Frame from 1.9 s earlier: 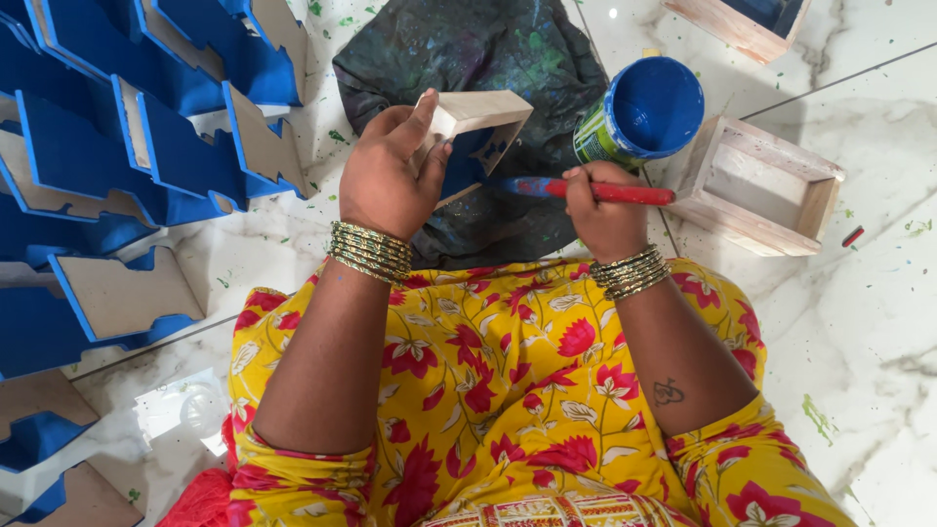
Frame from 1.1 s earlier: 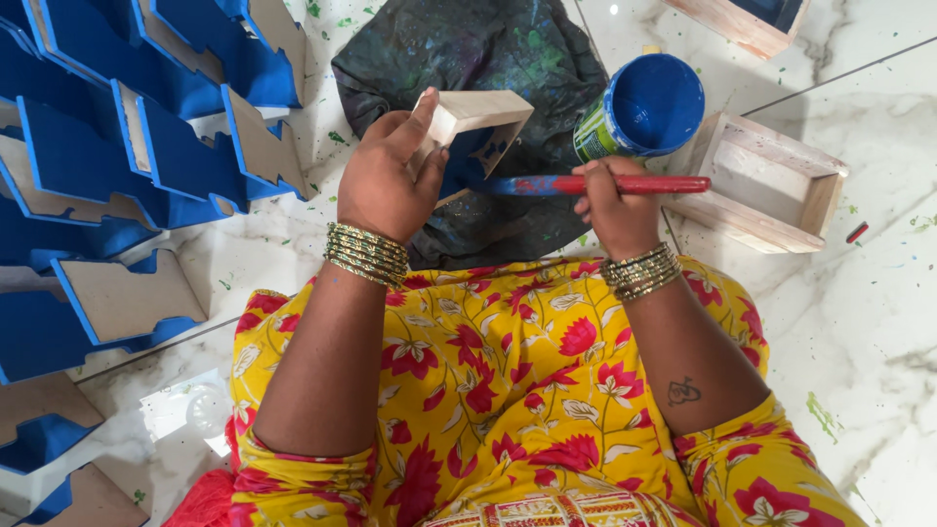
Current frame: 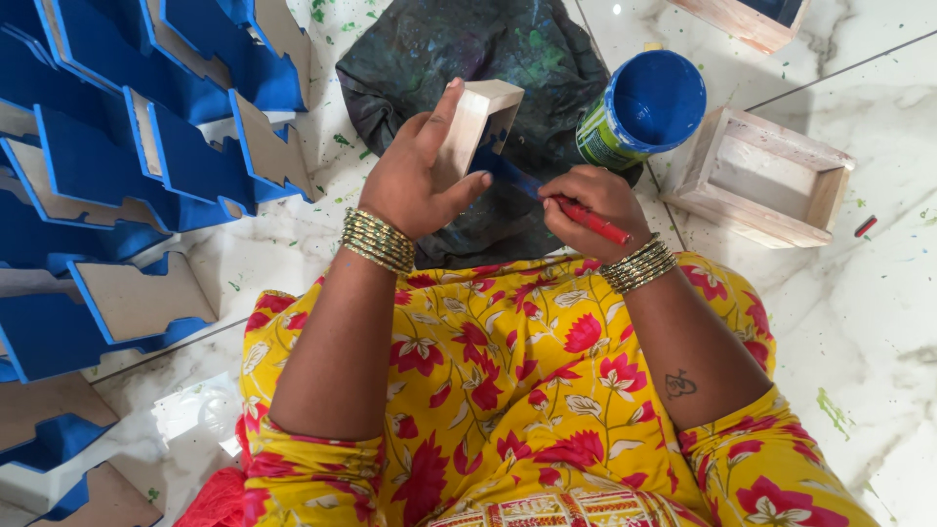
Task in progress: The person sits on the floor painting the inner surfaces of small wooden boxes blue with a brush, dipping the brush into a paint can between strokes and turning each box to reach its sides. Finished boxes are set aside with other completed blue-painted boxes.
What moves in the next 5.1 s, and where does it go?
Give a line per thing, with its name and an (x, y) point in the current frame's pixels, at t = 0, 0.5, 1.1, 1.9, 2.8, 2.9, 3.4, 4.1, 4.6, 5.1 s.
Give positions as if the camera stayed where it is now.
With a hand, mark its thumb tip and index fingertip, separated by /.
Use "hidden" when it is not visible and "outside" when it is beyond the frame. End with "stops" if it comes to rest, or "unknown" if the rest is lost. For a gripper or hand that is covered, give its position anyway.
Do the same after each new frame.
small wooden box with blue interior: (476, 132) (504, 110) (496, 83) (468, 91) (438, 89) (433, 87) (441, 89) (454, 88) stops
red-handled paintbrush: (553, 201) (558, 190) (540, 182) (547, 192) (534, 205) (533, 201) (544, 201) (528, 192) (546, 183) (543, 181)
left hand: (485, 186)/(452, 79) (468, 165)/(447, 99) (471, 158)/(418, 86) (447, 140)/(430, 99) (411, 136)/(396, 89) (407, 134)/(388, 87) (416, 139)/(400, 94) (432, 138)/(414, 97) stops
right hand: (547, 205)/(544, 196) (546, 186)/(544, 181) (534, 181)/(530, 175) (536, 186)/(534, 180) (525, 204)/(524, 200) (527, 204)/(524, 199) (534, 204)/(531, 196) (521, 190)/(520, 182) (538, 180)/(536, 173) (534, 180)/(535, 170)

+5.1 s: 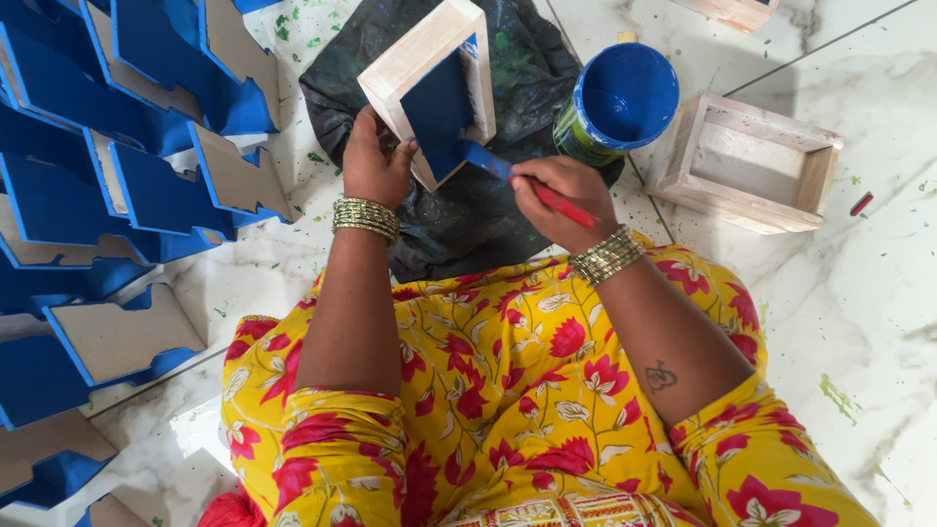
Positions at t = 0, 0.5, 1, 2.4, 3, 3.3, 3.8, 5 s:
small wooden box with blue interior: (430, 92) (430, 90) (449, 99) (462, 88) (473, 87) stops
red-handled paintbrush: (524, 183) (678, 149) (697, 131) (682, 148) (537, 164) (547, 167) (559, 163) (545, 174)
left hand: (413, 144)/(390, 104) (418, 145)/(386, 102) (420, 152)/(383, 100) (437, 137)/(391, 74) (441, 138)/(404, 73) stops
right hand: (515, 182)/(515, 172) (700, 128)/(688, 130) (704, 114)/(694, 117) (734, 129)/(713, 137) (538, 154)/(534, 156) (554, 155)/(550, 160) (559, 150)/(556, 154) (543, 162)/(541, 165)

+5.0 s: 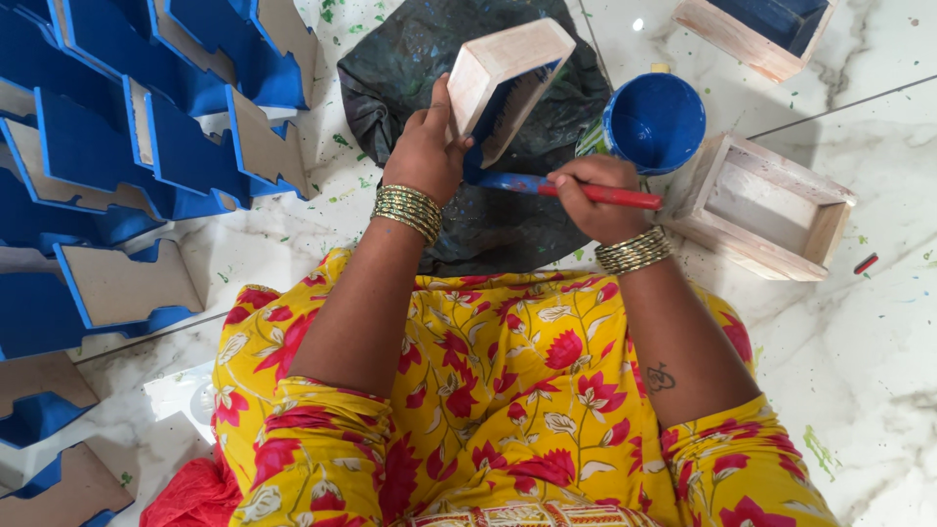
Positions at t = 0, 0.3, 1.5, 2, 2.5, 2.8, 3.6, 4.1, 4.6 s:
small wooden box with blue interior: (505, 91) (507, 91) (503, 87) (497, 88) (485, 89) (483, 88) (491, 106) (502, 108) (505, 106)
red-handled paintbrush: (562, 189) (578, 182) (574, 181) (574, 185) (580, 189) (602, 189) (565, 194) stops
left hand: (466, 142)/(440, 71) (468, 142)/(444, 72) (470, 144)/(442, 74) (466, 143)/(434, 73) (463, 147)/(420, 73) (461, 157)/(412, 74) (469, 167)/(434, 109) (475, 168)/(445, 104) (476, 169)/(447, 103)
right hand: (561, 176)/(559, 179) (583, 170)/(578, 174) (577, 164)/(573, 172) (577, 167)/(568, 171) (579, 172)/(570, 176) (602, 167)/(595, 173) (552, 195)/(560, 184) (560, 187)/(562, 182) (556, 186)/(557, 183)

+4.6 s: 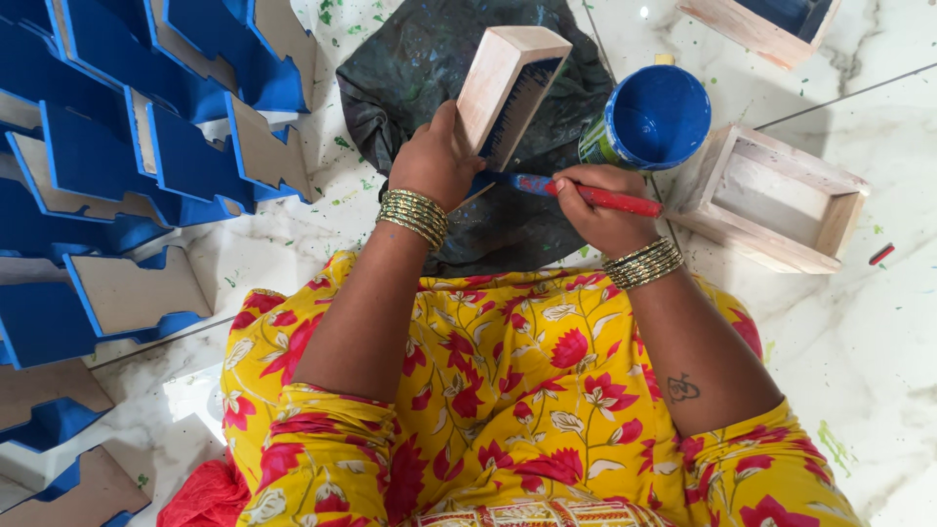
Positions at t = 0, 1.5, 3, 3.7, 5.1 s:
red-handled paintbrush: (571, 192) (603, 195) (795, 163) (652, 178) (541, 212)
left hand: (479, 167)/(449, 101) (467, 167)/(439, 103) (461, 173)/(440, 118) (464, 171)/(447, 120) (473, 175)/(458, 121)
right hand: (560, 182)/(560, 179) (594, 190)/(590, 188) (841, 157)/(841, 149) (664, 174)/(656, 173) (534, 226)/(527, 211)

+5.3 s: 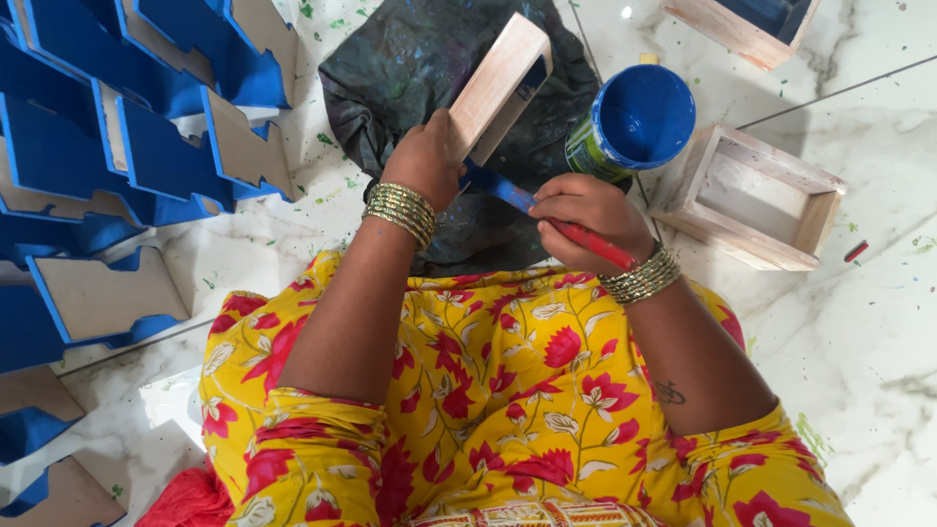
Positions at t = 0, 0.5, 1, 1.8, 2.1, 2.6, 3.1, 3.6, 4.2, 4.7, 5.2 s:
red-handled paintbrush: (549, 217) (552, 217) (552, 215) (559, 211) (551, 203) (554, 210) (559, 208) (586, 203) (563, 204) (543, 215) (535, 220)
right hand: (542, 228)/(534, 214) (543, 225)/(537, 210) (543, 225)/(537, 209) (547, 215)/(543, 200) (540, 210)/(535, 195) (544, 213)/(538, 200) (543, 212)/(539, 197) (571, 206)/(568, 191) (556, 213)/(551, 199) (535, 226)/(528, 210) (521, 227)/(514, 213)

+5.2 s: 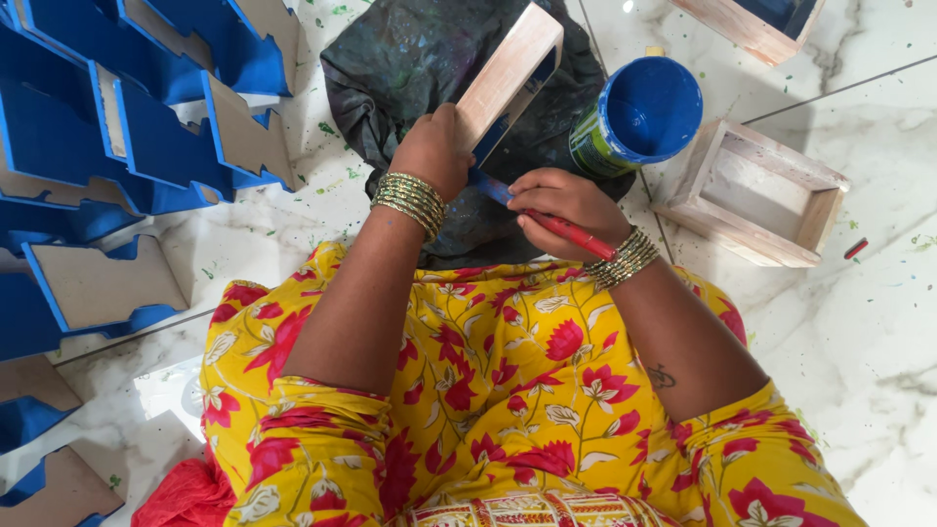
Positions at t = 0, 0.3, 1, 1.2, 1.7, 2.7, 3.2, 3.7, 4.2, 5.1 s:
small wooden box with blue interior: (508, 83) (505, 85) (487, 92) (480, 120) (474, 126) (470, 129) (479, 126) (490, 123) stops
red-handled paintbrush: (537, 214) (575, 214) (779, 172) (707, 154) (702, 148) (788, 165) (791, 163) (621, 179) (566, 188) (564, 181)
left hand: (470, 162)/(453, 118) (468, 161)/(450, 119) (452, 155)/(434, 127) (448, 168)/(432, 142) (437, 187)/(412, 152) (431, 210)/(388, 152) (442, 196)/(409, 161) (453, 181)/(436, 146) (452, 182)/(443, 140) (453, 184)/(442, 136)
right hand: (523, 220)/(516, 206) (561, 221)/(554, 207) (773, 166)/(773, 160) (698, 141)/(700, 142) (692, 134)/(693, 132) (810, 161)/(809, 152) (834, 172)/(828, 161) (623, 172)/(622, 170) (556, 185)/(555, 178) (553, 176)/(552, 170)

